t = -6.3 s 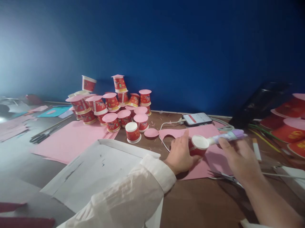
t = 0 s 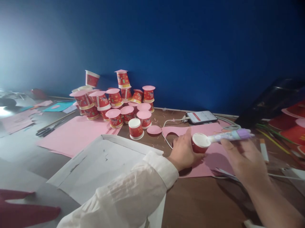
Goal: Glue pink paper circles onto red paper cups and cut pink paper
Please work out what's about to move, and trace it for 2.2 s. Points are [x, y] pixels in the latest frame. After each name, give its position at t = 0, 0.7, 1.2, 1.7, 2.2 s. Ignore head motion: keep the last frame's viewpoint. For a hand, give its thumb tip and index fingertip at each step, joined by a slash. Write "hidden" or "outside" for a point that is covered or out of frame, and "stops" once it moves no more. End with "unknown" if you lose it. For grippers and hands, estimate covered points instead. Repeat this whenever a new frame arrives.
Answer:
purple and white glue stick: [230, 136] [233, 136] [220, 142] [217, 143] hidden
right hand: [220, 138]/[220, 134] [225, 136]/[226, 136] [219, 135]/[218, 138] [213, 133]/[213, 136] unknown

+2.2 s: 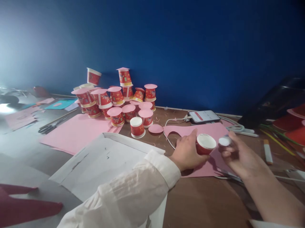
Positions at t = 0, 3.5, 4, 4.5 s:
left hand: [211, 157]/[200, 134] [209, 156]/[198, 129] [209, 158]/[197, 128] [213, 158]/[200, 142]

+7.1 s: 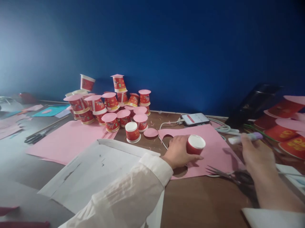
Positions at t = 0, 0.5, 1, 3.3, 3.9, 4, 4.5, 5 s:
purple and white glue stick: [245, 138] [237, 147] stops
pink paper circle: [151, 132] [151, 132] hidden [195, 141] stops
left hand: [204, 159]/[192, 138] [178, 130]/[174, 121] [153, 132]/[154, 131] [195, 133]/[182, 141] [193, 133]/[182, 140] [193, 133]/[183, 140] [192, 135]/[184, 140] [191, 137]/[184, 134]
right hand: [239, 133]/[237, 143] [228, 138]/[237, 140] [233, 136]/[242, 137] [202, 136]/[201, 134] [200, 137]/[198, 135] [200, 137]/[198, 135] [199, 137]/[198, 139] [199, 138]/[200, 134]

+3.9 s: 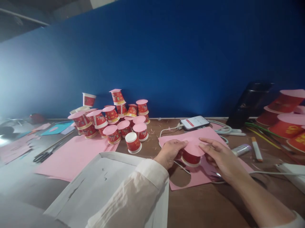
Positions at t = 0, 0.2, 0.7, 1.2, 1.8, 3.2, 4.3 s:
left hand: [192, 139]/[182, 146] [192, 138]/[183, 146] [191, 140]/[184, 146] [190, 142]/[184, 140] [188, 142]/[193, 141] [188, 142]/[193, 140] [195, 149]/[192, 140]
right hand: [199, 142]/[198, 139] [199, 142]/[198, 139] [197, 143]/[198, 144] [198, 143]/[200, 138] [202, 144]/[194, 141] [199, 144]/[193, 140] [195, 149]/[193, 141]

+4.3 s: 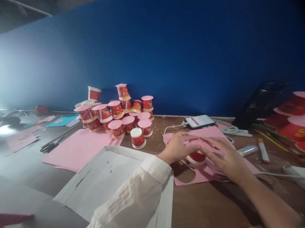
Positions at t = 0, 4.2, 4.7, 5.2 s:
red paper cup: [197, 156] [202, 153] [202, 153] [201, 151]
pink paper circle: [200, 145] [205, 151] [207, 152] [208, 154]
left hand: [201, 147]/[198, 138] [200, 143]/[193, 134] stops
right hand: [201, 147]/[199, 139] [209, 145]/[203, 137] [209, 143]/[200, 137] unknown

